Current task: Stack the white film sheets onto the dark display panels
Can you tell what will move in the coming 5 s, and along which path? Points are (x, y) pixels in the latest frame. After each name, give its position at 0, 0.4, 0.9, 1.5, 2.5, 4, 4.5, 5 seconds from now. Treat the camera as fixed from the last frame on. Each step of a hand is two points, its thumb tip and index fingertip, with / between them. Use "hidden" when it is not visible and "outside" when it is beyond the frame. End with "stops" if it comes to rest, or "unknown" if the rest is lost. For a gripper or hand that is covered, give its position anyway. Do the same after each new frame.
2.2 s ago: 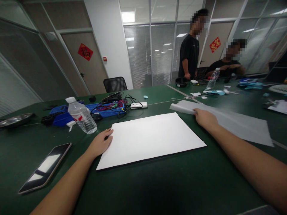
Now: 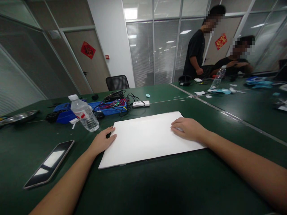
dark display panel: hidden hidden hidden hidden (162, 152) hidden (163, 136) (158, 123)
opaque white sheet: (150, 137) (150, 137) (150, 137) (150, 137) (155, 132) (157, 133) (161, 125) (158, 118)
translucent film sheet: (150, 137) (150, 138) (151, 138) (150, 138) (155, 132) (157, 133) (161, 125) (158, 118)
right hand: (173, 130)/(171, 129) (173, 130)/(171, 129) (173, 129)/(171, 129) (181, 119)/(182, 115) (193, 111)/(191, 104) (188, 117)/(190, 111) unknown

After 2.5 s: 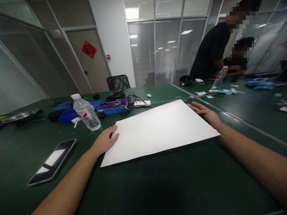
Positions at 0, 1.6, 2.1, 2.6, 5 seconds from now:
dark display panel: (164, 151) hidden (165, 135) (159, 123) (179, 135)
opaque white sheet: (157, 131) (159, 132) (163, 124) (161, 117) (228, 112)
translucent film sheet: (157, 131) (158, 132) (162, 124) (159, 117) (186, 107)
left hand: (119, 134)/(117, 127) (117, 132)/(116, 126) (120, 135)/(120, 127) (117, 130)/(120, 127) (109, 127)/(112, 126)
right hand: (195, 111)/(193, 104) (190, 116)/(192, 111) unknown

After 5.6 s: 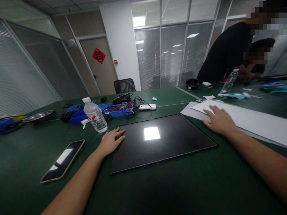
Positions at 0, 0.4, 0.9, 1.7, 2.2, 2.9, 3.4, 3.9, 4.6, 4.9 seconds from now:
dark display panel: (158, 140) (156, 140) (159, 140) (155, 143) (167, 164) stops
opaque white sheet: (240, 119) (240, 119) (240, 119) (240, 119) (240, 119) (240, 119) (240, 119) (248, 125) (198, 127) (180, 134)
translucent film sheet: hidden hidden (247, 136) (244, 135) (181, 135) (164, 141) (158, 140) (156, 143) (143, 146) (143, 146)
left hand: (124, 136)/(124, 130) (115, 134)/(116, 130) (125, 136)/(121, 129) (125, 136)/(122, 130) (124, 136)/(120, 130) (128, 139)/(121, 129) (126, 140)/(125, 132) (124, 139)/(123, 131) stops
right hand: (201, 118)/(205, 112) (210, 119)/(217, 118) (204, 119)/(206, 117) (208, 119)/(207, 116) (177, 148)/(168, 142) (179, 142)/(174, 139) (211, 120)/(220, 118) (214, 118)/(217, 122) (181, 136)/(182, 136) (186, 129)/(183, 124)

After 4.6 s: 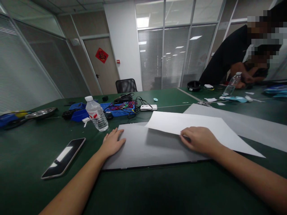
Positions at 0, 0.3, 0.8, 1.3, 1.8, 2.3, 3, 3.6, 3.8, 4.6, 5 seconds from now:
opaque white sheet: (200, 128) (181, 135) (164, 141) (159, 142) (155, 142) stops
translucent film sheet: hidden hidden hidden hidden (244, 128) (244, 128) (232, 126) (170, 140) (170, 140) (155, 143) (155, 143)
translucent film sheet: (242, 124) (242, 124) (242, 124) (242, 124) (242, 124) (242, 124) (242, 124) (242, 124) (242, 124) (240, 128) (242, 129)
right hand: (182, 137)/(183, 137) (186, 130)/(184, 126) (180, 140)/(176, 136) (192, 129)/(188, 130) (211, 123)/(216, 120) (207, 122)/(214, 121) (195, 127)/(192, 125) (185, 131)/(182, 130) (189, 129)/(188, 131) (203, 124)/(209, 118) (206, 122)/(209, 125)

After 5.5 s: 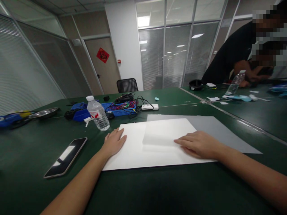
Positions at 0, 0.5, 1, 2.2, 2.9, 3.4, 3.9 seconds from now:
dark display panel: hidden hidden hidden hidden hidden (154, 161) (164, 147)
opaque white sheet: (157, 143) (157, 143) (157, 143) (157, 143) (157, 143) (157, 140) (163, 131)
translucent film sheet: (191, 133) (179, 136) (160, 146) (157, 142) (156, 142) (157, 140) (163, 131)
right hand: (184, 148)/(175, 143) (194, 131)/(192, 130) (185, 150)/(174, 137) (182, 168)/(168, 149) (182, 163)/(173, 160) (185, 163)/(179, 163) (195, 144)/(190, 146)

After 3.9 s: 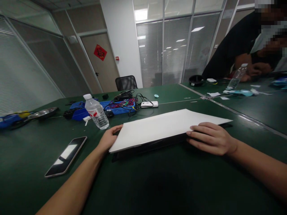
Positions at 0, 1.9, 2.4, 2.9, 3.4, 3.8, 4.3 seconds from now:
dark display panel: (164, 143) hidden hidden (217, 139) (166, 142) (164, 141) (164, 141)
opaque white sheet: (161, 127) hidden hidden (272, 119) stops
translucent film sheet: (161, 127) hidden hidden (238, 130) (238, 130) (205, 126) (197, 139)
left hand: (123, 135)/(124, 125) (117, 129)/(116, 125) (116, 129)/(116, 126) (117, 129)/(117, 126) (124, 130)/(125, 125) (129, 135)/(131, 129) (124, 133)/(125, 128)

